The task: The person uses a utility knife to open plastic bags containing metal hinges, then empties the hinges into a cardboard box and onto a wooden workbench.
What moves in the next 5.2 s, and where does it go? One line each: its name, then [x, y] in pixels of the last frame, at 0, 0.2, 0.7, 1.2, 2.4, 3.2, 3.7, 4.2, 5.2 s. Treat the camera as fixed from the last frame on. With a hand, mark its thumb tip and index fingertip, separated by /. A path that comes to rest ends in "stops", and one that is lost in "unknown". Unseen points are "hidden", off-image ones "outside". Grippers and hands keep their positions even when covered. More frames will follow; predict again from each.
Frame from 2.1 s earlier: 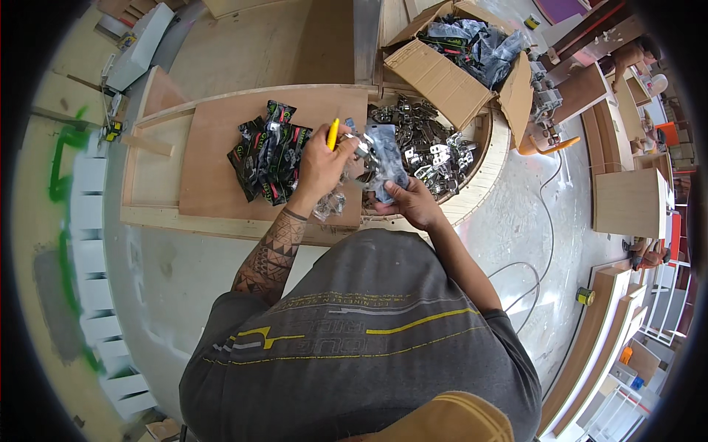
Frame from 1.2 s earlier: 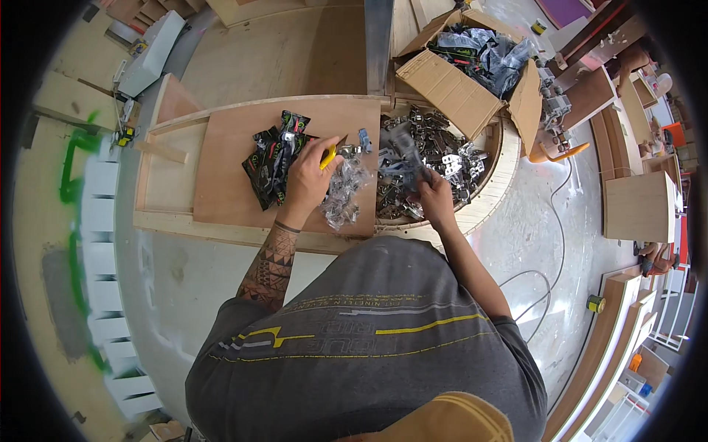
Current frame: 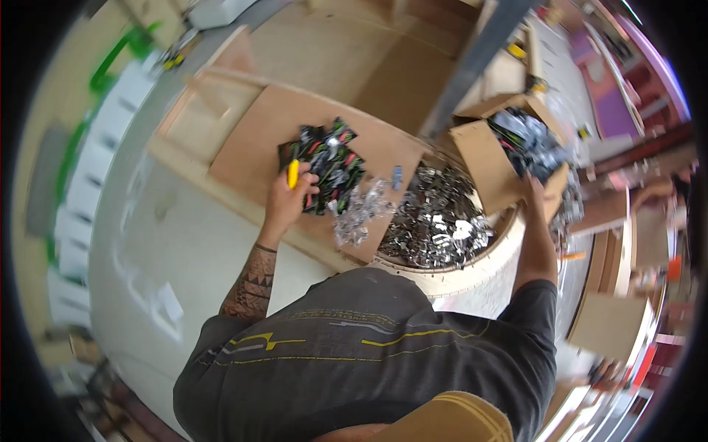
yellow utility knife: [293, 173] [260, 173] [286, 156] [386, 172] [422, 205] [425, 232] [399, 172] [445, 222] [430, 228]
bluish-black plastic hinge bag: hidden hidden [309, 149] [407, 195] [422, 249] [429, 257] [445, 273] [439, 264] [422, 261]
left hand: [312, 172]/[312, 166] [276, 168]/[274, 165] [298, 164]/[287, 157] [399, 183]/[381, 175] [429, 221]/[423, 218] [426, 239]/[410, 228] [410, 178]/[400, 173] [452, 245]/[442, 237] [431, 243]/[428, 230]
right hand: [529, 174]/[531, 175] [529, 166]/[531, 174] [528, 191]/[530, 195] [404, 217]/[416, 194] [443, 233]/[439, 233] [450, 237]/[451, 232] [473, 256]/[478, 248] [472, 245]/[466, 247] [454, 228]/[450, 224]

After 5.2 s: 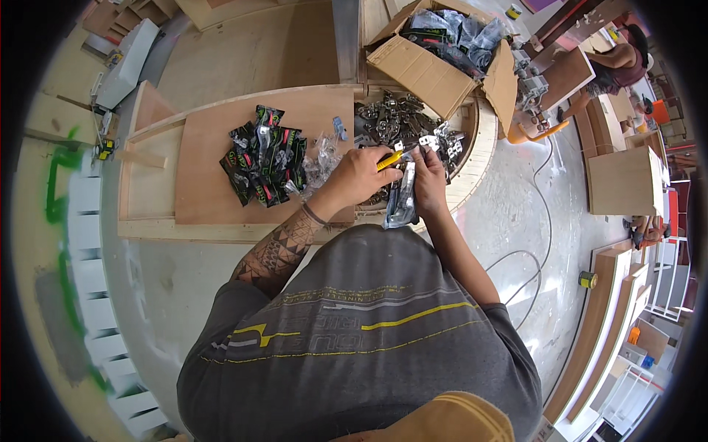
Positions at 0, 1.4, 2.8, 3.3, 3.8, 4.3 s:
yellow utility knife: [389, 160] [287, 135] [225, 180] [221, 178] [201, 172] [315, 132]
bluish-black plastic hinge bag: [400, 194] [385, 101] hidden hidden hidden hidden
black and green hinge bag: hidden hidden hidden [233, 172] [232, 184] [361, 170]
left hand: [398, 173]/[389, 163] [302, 133]/[297, 136] [234, 171]/[228, 172] [239, 171]/[231, 173] [222, 174]/[213, 172] [338, 138]/[336, 136]
right hand: [414, 148]/[408, 146] [399, 103]/[392, 104] [453, 56]/[457, 65] [484, 59]/[488, 61] [386, 133]/[388, 131] [358, 142]/[354, 142]

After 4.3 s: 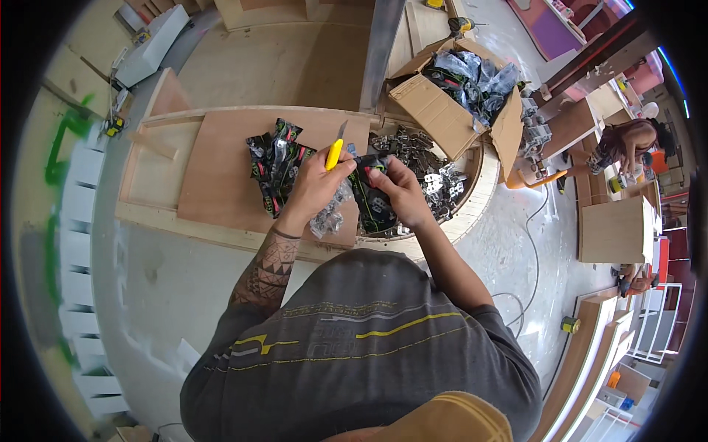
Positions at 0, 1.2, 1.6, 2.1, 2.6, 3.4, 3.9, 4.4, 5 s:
yellow utility knife: [334, 154] [358, 139] [423, 166] [385, 209] [406, 181] [375, 180] [378, 176] [329, 159] [321, 128]
black and green hinge bag: [371, 197] [442, 204] [429, 210] [451, 206] [416, 210] [399, 198] [388, 203] [405, 198] [435, 209]
left hand: [355, 163]/[352, 161] [373, 149]/[360, 146] [440, 181]/[426, 178] [401, 215]/[393, 210] [416, 186]/[410, 179] [388, 183]/[382, 174] [386, 180]/[382, 172] [349, 160]/[346, 169] [333, 135]/[330, 145]
right hand: [372, 170]/[368, 169] [456, 187]/[456, 187] [455, 181]/[451, 182] [479, 188]/[474, 188] [433, 176]/[427, 179] [424, 168]/[413, 175] [411, 170]/[403, 182] [438, 177]/[425, 178] [460, 194]/[453, 190]

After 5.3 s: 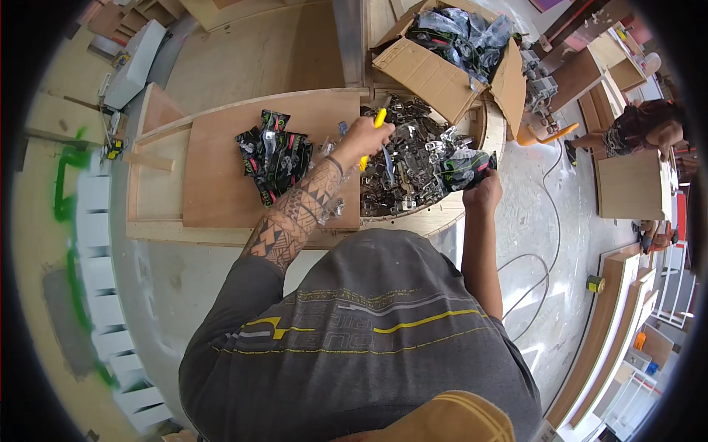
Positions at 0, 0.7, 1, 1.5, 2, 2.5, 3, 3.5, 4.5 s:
yellow utility knife: [379, 118] [352, 134] [369, 133] [342, 97] [359, 125] [356, 125] [366, 90] [419, 29] [329, 95]
black and green hinge bag: [466, 169] [473, 171] [471, 154] [487, 171] [489, 158] hidden hidden hidden hidden
left hand: [390, 125]/[379, 134] [350, 143]/[348, 134] [360, 138]/[359, 129] [350, 103]/[343, 95] [356, 134]/[358, 121] [356, 135]/[354, 127] [379, 94]/[369, 82] [424, 37]/[416, 32] [331, 100]/[327, 94]
right hand: [485, 166]/[483, 157] [496, 176]/[497, 176] [494, 170]/[495, 169] [505, 188]/[507, 187] [506, 179]/[505, 179] [496, 64]/[498, 59] [429, 52]/[436, 59] [414, 96]/[417, 96] [367, 125]/[371, 123]

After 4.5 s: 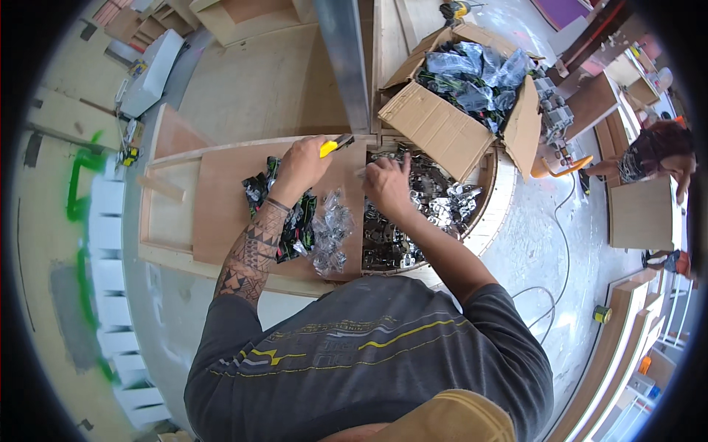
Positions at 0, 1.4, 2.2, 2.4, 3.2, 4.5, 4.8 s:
yellow utility knife: [329, 148] [240, 201] [356, 226] [381, 232] [396, 204] [361, 208] [368, 211]
black and green hinge bag: hidden hidden [405, 226] [403, 234] [423, 239] [386, 243] [396, 251]
left hand: [330, 154]/[326, 146] [257, 200]/[251, 202] [360, 236]/[356, 220] [382, 244]/[377, 226] [388, 210]/[391, 196] [381, 220]/[374, 211] [383, 228]/[376, 215]
right hand: [368, 177]/[372, 175] [358, 231]/[357, 224] [406, 200]/[406, 202] [416, 209]/[418, 206] [423, 237]/[433, 232] [388, 227]/[395, 221] [400, 234]/[401, 220]

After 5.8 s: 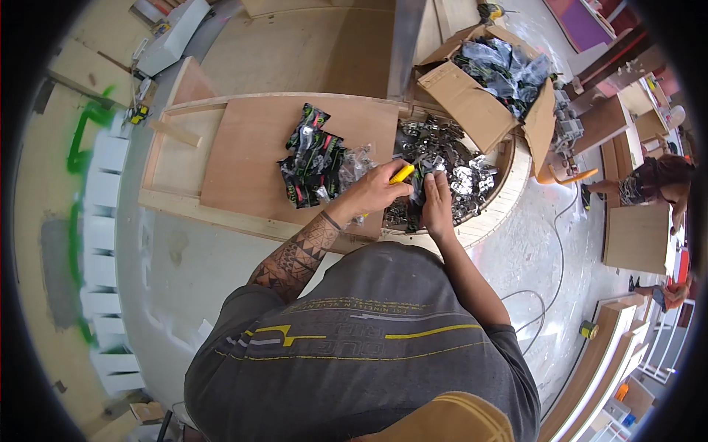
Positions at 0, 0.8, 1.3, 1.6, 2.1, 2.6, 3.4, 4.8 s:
yellow utility knife: [402, 173] [357, 162] [306, 142] [333, 105] [343, 113] [273, 136] [329, 146] [438, 184]
black and green hinge bag: [415, 193] [400, 185] [374, 178] [389, 161] hidden hidden hidden hidden
metal hinge: hidden [378, 168] [331, 151] [357, 116] [371, 130] [365, 128] stops
black and green hinge bag: hidden hidden hidden hidden hidden hidden [369, 131] [443, 205]
left hand: [412, 192]/[409, 173] [369, 170]/[365, 160] [322, 141]/[308, 136] [345, 109]/[330, 109] [355, 116]/[349, 125] [289, 135]/[274, 139] [347, 147]/[343, 147] [437, 191]/[425, 183]
right hand: [430, 174]/[424, 179] [416, 169]/[406, 181] [392, 186]/[394, 177] [402, 167]/[404, 158] [528, 79]/[523, 60] [502, 92]/[503, 90] [387, 106]/[375, 109] [463, 180]/[462, 177]

